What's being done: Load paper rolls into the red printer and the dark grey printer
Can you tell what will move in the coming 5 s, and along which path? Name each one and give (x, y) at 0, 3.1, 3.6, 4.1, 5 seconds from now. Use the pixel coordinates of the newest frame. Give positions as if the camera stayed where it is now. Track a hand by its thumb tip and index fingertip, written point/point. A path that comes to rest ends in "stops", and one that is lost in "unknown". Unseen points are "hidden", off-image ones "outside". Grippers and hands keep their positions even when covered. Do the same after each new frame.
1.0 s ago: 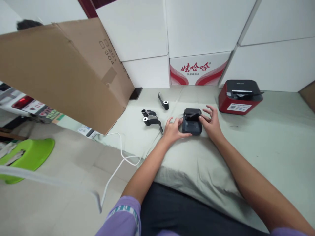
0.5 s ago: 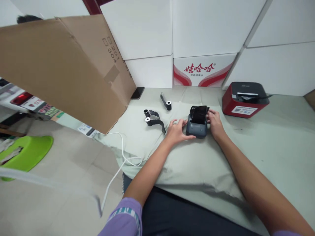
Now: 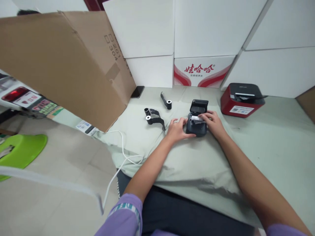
black paper roll with white core: (150, 119) (149, 107) (199, 117) (196, 120) hidden
black and white paper roll: (196, 119) hidden (166, 113) stops
right hand: (203, 115)/(199, 115) (149, 106)/(150, 101) (201, 117)/(204, 113) (200, 115)/(204, 108) (199, 121)/(201, 113)

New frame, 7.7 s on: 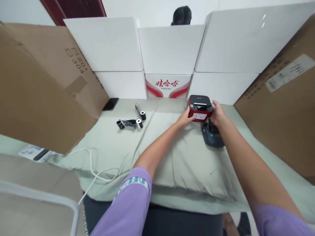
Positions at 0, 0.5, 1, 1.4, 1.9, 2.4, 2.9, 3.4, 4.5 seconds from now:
red printer with dark lid: (200, 109) (169, 123) (169, 125) stops
black paper roll with white core: hidden hidden hidden hidden hidden hidden hidden (166, 115) (130, 118)
right hand: (212, 97)/(205, 104) (180, 117)/(175, 119) (181, 113)/(178, 116) (181, 114)/(179, 117) stops

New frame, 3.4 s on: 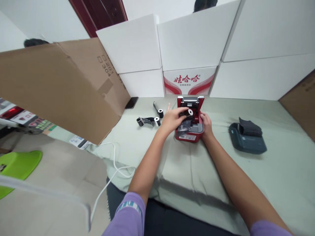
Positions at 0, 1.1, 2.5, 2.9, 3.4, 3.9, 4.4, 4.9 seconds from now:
black paper roll with white core: (160, 113) (160, 113) (156, 104) (164, 113) (175, 118) (181, 119) (188, 120) (188, 121)
black paper roll with white core: (187, 113) (149, 116) hidden (148, 115) stops
left hand: (185, 116)/(190, 110) (149, 116)/(148, 113) (151, 104)/(156, 104) (167, 117)/(163, 108) (178, 122)/(172, 114) (177, 120)/(177, 115) (181, 118)/(185, 116) (186, 118)/(190, 118)

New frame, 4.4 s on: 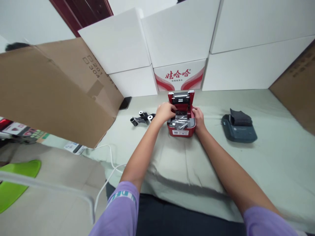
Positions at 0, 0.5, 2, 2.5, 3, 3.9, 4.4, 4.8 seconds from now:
dark grey portable printer: (239, 128) (239, 128) (239, 128) (239, 128) (239, 128) (215, 124) (182, 131) (184, 130)
red printer with dark lid: (182, 121) (181, 120) (182, 120) (190, 114) (220, 98) stops
left hand: (173, 114)/(177, 112) (178, 114)/(182, 113) (172, 116)/(172, 105) (192, 129)/(178, 99) (225, 107)/(213, 83) (217, 142)/(206, 112) (182, 146)/(176, 121) (184, 145)/(173, 122)
right hand: (192, 108)/(190, 109) (191, 108)/(190, 106) (192, 114)/(192, 103) (198, 106)/(197, 110) (230, 90)/(228, 93) unknown

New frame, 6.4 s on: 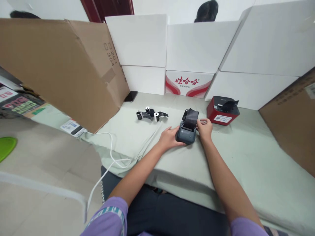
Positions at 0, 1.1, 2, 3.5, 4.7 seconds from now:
black paper roll with white core: hidden (190, 124) (155, 112) (147, 123) (147, 123)
black and white paper roll: (157, 117) (157, 117) hidden (154, 115) (193, 121)
right hand: (196, 119)/(198, 120) (191, 128)/(192, 126) (156, 112)/(154, 109) (155, 118)/(152, 117) (191, 120)/(191, 114)

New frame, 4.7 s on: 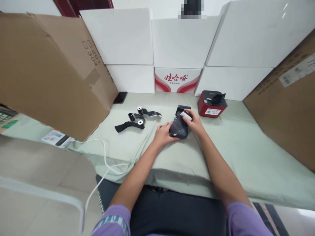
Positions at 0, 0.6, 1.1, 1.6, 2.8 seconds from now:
left hand: (179, 139)/(174, 122) (179, 139)/(174, 122) (174, 132)/(178, 124) (174, 132)/(179, 130) (177, 135)/(179, 123)
right hand: (184, 117)/(183, 111) (182, 119)/(180, 114) (181, 119)/(180, 116) (180, 120)/(179, 118) (185, 116)/(189, 115)

